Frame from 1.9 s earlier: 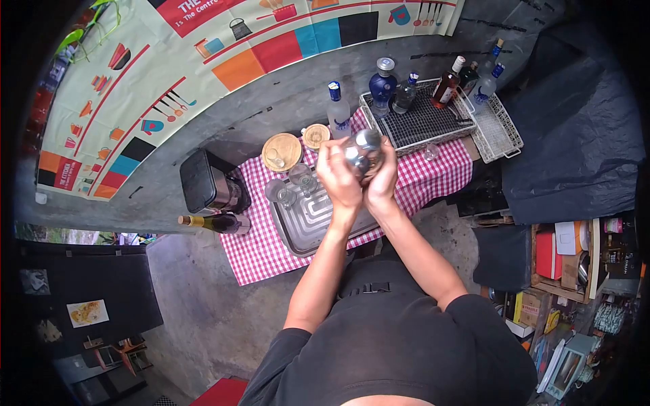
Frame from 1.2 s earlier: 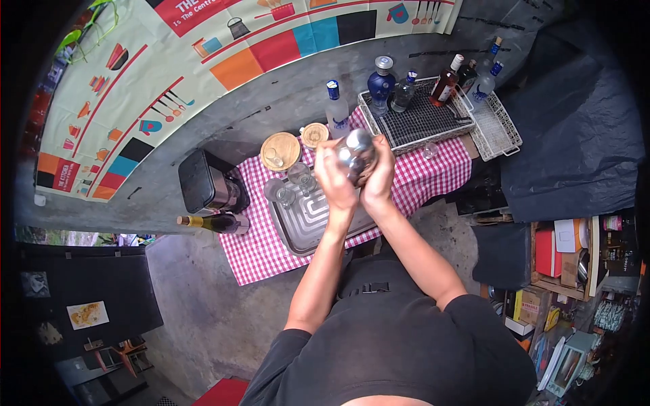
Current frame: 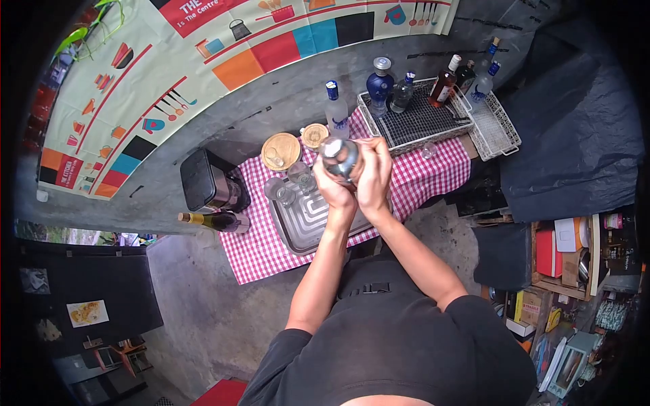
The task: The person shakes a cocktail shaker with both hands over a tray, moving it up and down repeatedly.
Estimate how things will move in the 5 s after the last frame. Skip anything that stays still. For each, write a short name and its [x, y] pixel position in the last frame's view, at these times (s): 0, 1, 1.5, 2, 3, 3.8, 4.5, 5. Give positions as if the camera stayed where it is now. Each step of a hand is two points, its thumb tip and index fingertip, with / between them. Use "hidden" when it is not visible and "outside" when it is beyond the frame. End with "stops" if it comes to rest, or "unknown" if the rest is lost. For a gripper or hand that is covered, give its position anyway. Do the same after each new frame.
stainless steel cocktail shaker: [340, 159] [360, 152] [369, 152] [360, 154] [347, 160] [353, 144] [358, 138] [361, 141]
left hand: [319, 156]/[340, 150] [330, 151]/[341, 151] [342, 146]/[345, 151] [331, 149]/[340, 148] [322, 160]/[344, 156] [331, 148]/[345, 143] [334, 132]/[337, 132] [332, 131]/[338, 134]
right hand: [368, 146]/[360, 150] [379, 145]/[362, 150] [383, 149]/[360, 145] [385, 142]/[363, 144] [371, 141]/[361, 145] [378, 124]/[369, 131] [371, 127]/[356, 126] [377, 132]/[354, 128]

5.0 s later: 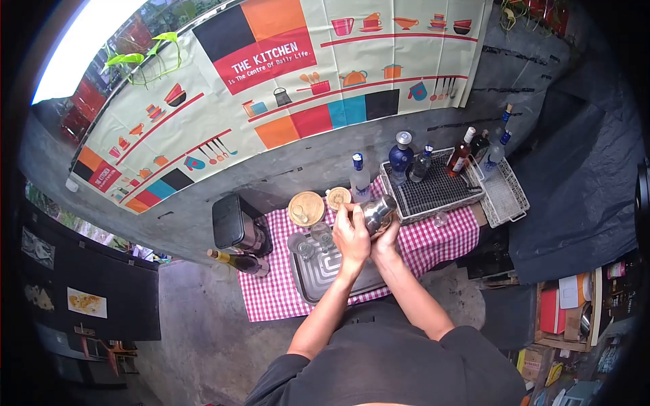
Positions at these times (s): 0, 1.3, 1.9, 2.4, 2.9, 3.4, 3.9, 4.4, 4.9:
stainless steel cocktail shaker: [377, 216] [370, 214] [375, 218] [372, 222] [362, 225] [365, 219] [374, 220] stops
left hand: [354, 208]/[358, 209] [344, 206]/[354, 207] [351, 210]/[361, 211] [351, 217]/[360, 213] [348, 224]/[359, 220] [342, 219]/[356, 213] [352, 214]/[363, 210] [356, 210]/[367, 205] [357, 211]/[366, 206]

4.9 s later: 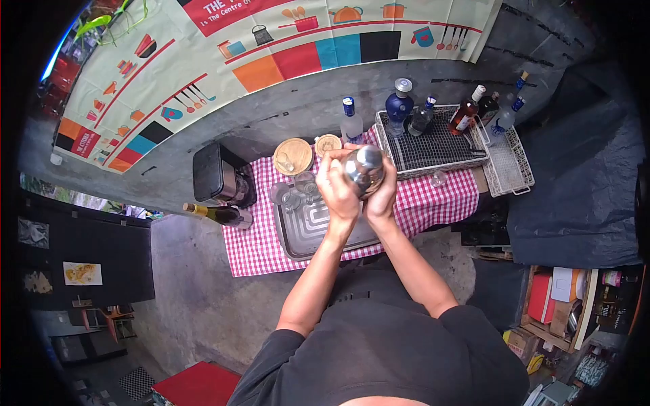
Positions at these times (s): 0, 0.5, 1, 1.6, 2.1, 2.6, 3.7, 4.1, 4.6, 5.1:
stainless steel cocktail shaker: [363, 168] [361, 169] [341, 174] [357, 171] [368, 169] [371, 168] [349, 176] [347, 179] [342, 182] [351, 175]
left hand: [338, 161]/[350, 156] [340, 161]/[353, 156] [319, 174]/[340, 160] [331, 166]/[345, 159] [339, 162]/[352, 160] [339, 163]/[349, 161] [331, 173]/[349, 168] [327, 176]/[346, 166] [326, 178]/[347, 170] [325, 173]/[343, 164]
right hand: [384, 157]/[360, 149] [384, 156]/[360, 149] [374, 158]/[353, 151] [379, 156]/[358, 152] [385, 157]/[361, 151] [385, 160]/[362, 154] [377, 163]/[358, 160] [374, 165]/[356, 161] [372, 164]/[354, 160] [375, 159]/[358, 158]

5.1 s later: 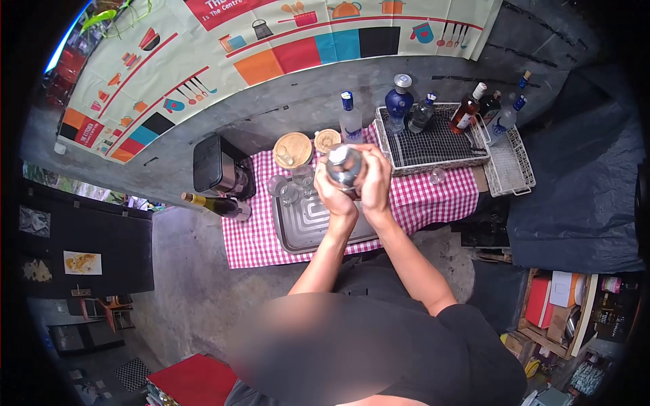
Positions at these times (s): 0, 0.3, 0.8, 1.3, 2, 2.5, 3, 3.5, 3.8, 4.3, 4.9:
stainless steel cocktail shaker: [344, 166] [343, 167] [344, 167] [334, 169] [370, 165] [367, 166] [360, 169] [348, 170] [370, 166] [368, 165] [339, 171]
left hand: [318, 164]/[337, 156] [326, 159]/[343, 158] [319, 162]/[336, 153] [320, 167]/[336, 157] [342, 154]/[350, 155] [338, 157]/[347, 157] [333, 158]/[345, 156] [319, 163]/[337, 158] [339, 158]/[347, 159] [337, 157]/[346, 158] [324, 165]/[342, 162]
right hand: [368, 151]/[352, 150] [368, 151]/[353, 149] [368, 150]/[353, 149] [362, 150]/[348, 150] [381, 157]/[362, 150] [375, 156]/[359, 152] [383, 153]/[363, 149] [373, 153]/[358, 151] [383, 157]/[364, 151] [381, 155]/[362, 153] [366, 153]/[353, 158]

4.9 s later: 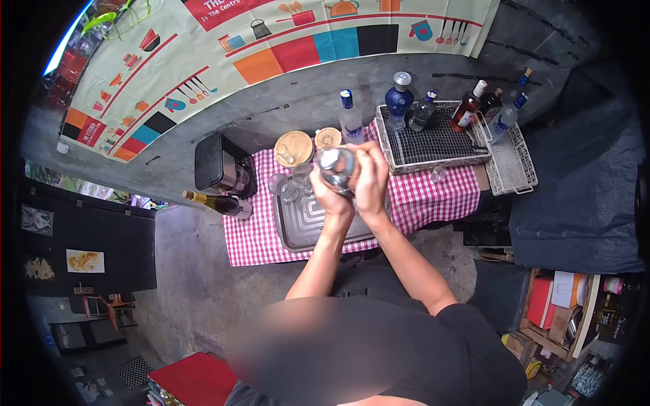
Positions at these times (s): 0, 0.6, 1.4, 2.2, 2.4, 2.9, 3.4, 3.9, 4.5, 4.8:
stainless steel cocktail shaker: [336, 168] [351, 164] [340, 164] [348, 165] [358, 163] [369, 161] [369, 160] [372, 164] [338, 169] [363, 166]
left hand: [321, 163]/[339, 160] [324, 158]/[340, 154] [322, 161]/[340, 154] [327, 160]/[342, 156] [330, 157]/[344, 159] [334, 153]/[347, 160] [340, 152]/[349, 156] [345, 150]/[352, 154] [317, 167]/[341, 154] [332, 156]/[348, 158]
right hand: [363, 151]/[350, 155] [376, 145]/[362, 148] [370, 147]/[356, 150] [375, 150]/[360, 154] [381, 148]/[367, 150] [382, 151]/[369, 152] [386, 151]/[364, 148] [384, 153]/[368, 150] [366, 151]/[355, 152] [383, 152]/[365, 151]

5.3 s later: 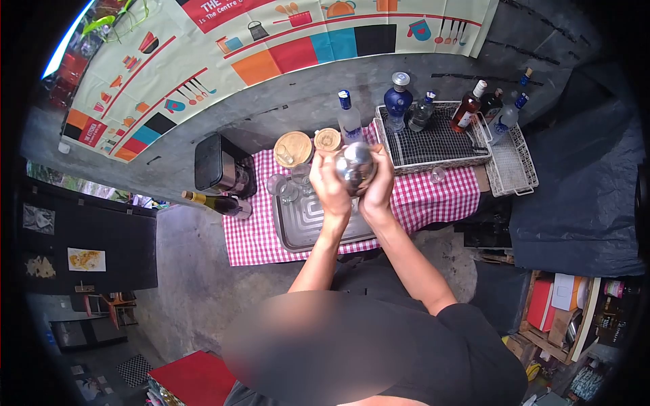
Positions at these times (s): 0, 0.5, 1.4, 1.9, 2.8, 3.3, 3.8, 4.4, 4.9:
stainless steel cocktail shaker: [355, 166] [339, 167] [341, 171] [335, 171] [336, 171] [338, 171] [336, 172] [368, 166] [356, 168]
left hand: [331, 155]/[343, 157] [323, 159]/[339, 159] [312, 166]/[334, 158] [317, 165]/[334, 159] [311, 168]/[333, 158] [319, 164]/[333, 160] [317, 165]/[335, 159] [341, 156]/[346, 162] [328, 156]/[341, 159]
right hand: [378, 151]/[362, 151] [367, 151]/[351, 149] [369, 157]/[348, 152] [366, 155]/[346, 152] [363, 156]/[345, 152] [364, 156]/[346, 153] [365, 154]/[347, 152] [382, 156]/[364, 152] [378, 151]/[361, 150]

